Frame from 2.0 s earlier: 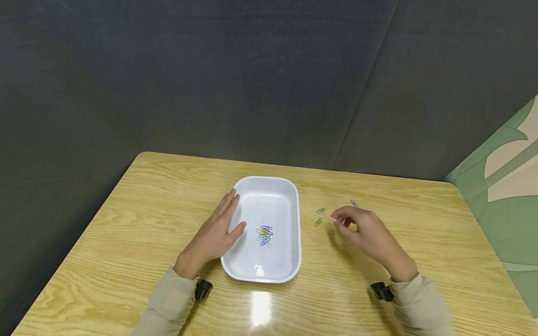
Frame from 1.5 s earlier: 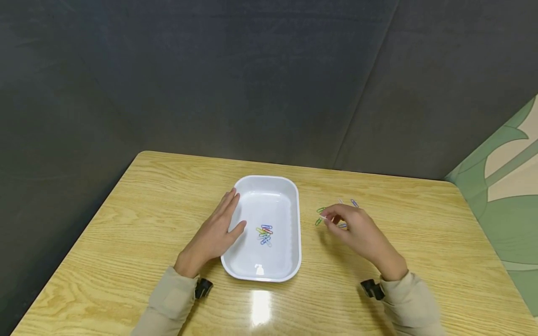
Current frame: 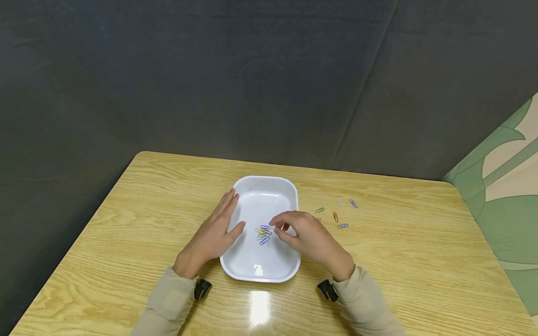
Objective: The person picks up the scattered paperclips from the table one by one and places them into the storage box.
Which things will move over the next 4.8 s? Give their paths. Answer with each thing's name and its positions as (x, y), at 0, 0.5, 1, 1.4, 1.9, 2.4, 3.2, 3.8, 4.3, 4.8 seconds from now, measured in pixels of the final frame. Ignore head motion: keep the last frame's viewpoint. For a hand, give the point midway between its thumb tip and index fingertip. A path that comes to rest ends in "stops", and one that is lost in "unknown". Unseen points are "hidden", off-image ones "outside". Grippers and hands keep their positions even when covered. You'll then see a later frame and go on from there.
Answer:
white paperclip: (272, 227) (262, 233) (259, 238) hidden hidden hidden (265, 250) stops
right hand: (279, 229) (270, 234) (266, 237) (264, 239) (266, 242) (265, 239) (283, 231) (313, 223) (335, 222) (349, 220)

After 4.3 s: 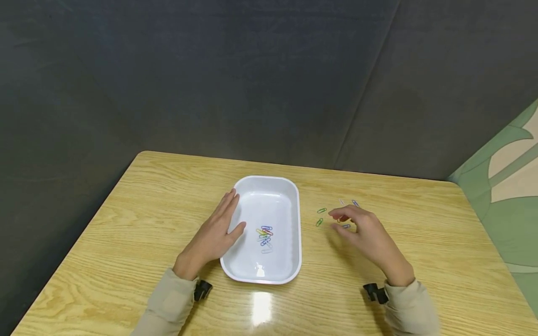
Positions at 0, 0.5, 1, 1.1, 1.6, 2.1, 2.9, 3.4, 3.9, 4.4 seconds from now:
right hand: (336, 222) (351, 221) (355, 220) (354, 221) (351, 230) (351, 236) (350, 235) (348, 229) (348, 229) (342, 227)

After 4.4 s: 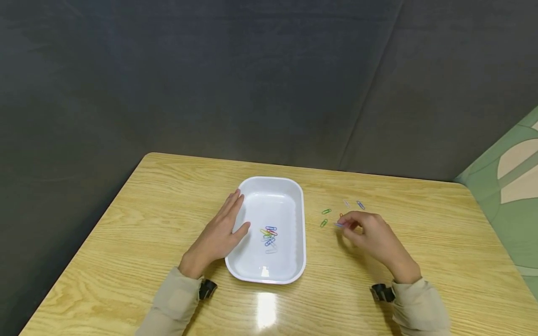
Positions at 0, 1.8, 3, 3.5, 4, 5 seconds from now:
blue paperclip: (340, 225) (283, 223) (260, 239) (257, 243) (261, 248) (265, 249)
right hand: (347, 228) (291, 225) (267, 240) (265, 244) (267, 245) (269, 240)

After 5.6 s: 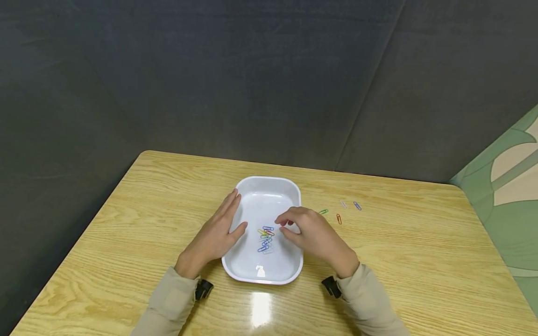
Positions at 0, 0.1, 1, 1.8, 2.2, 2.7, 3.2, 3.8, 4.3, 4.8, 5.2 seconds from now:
right hand: (285, 227) (288, 226) (321, 220) (341, 219) stops

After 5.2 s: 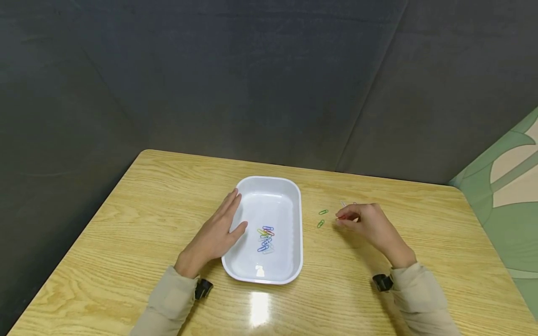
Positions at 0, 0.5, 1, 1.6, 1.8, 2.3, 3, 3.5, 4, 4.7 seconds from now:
red paperclip: (338, 218) (334, 219) (326, 217) (312, 217) (305, 217) (287, 219) (274, 221) (269, 223) (265, 226) (267, 232)
right hand: (343, 222) (340, 224) (332, 221) (318, 220) (311, 221) (293, 224) (280, 226) (275, 226) stops

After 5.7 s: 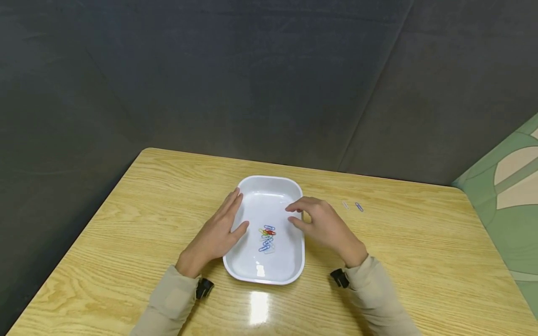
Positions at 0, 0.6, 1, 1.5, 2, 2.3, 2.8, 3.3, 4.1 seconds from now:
right hand: (294, 216) (309, 215) (319, 217) (329, 219) (331, 223) (330, 224) (331, 230) stops

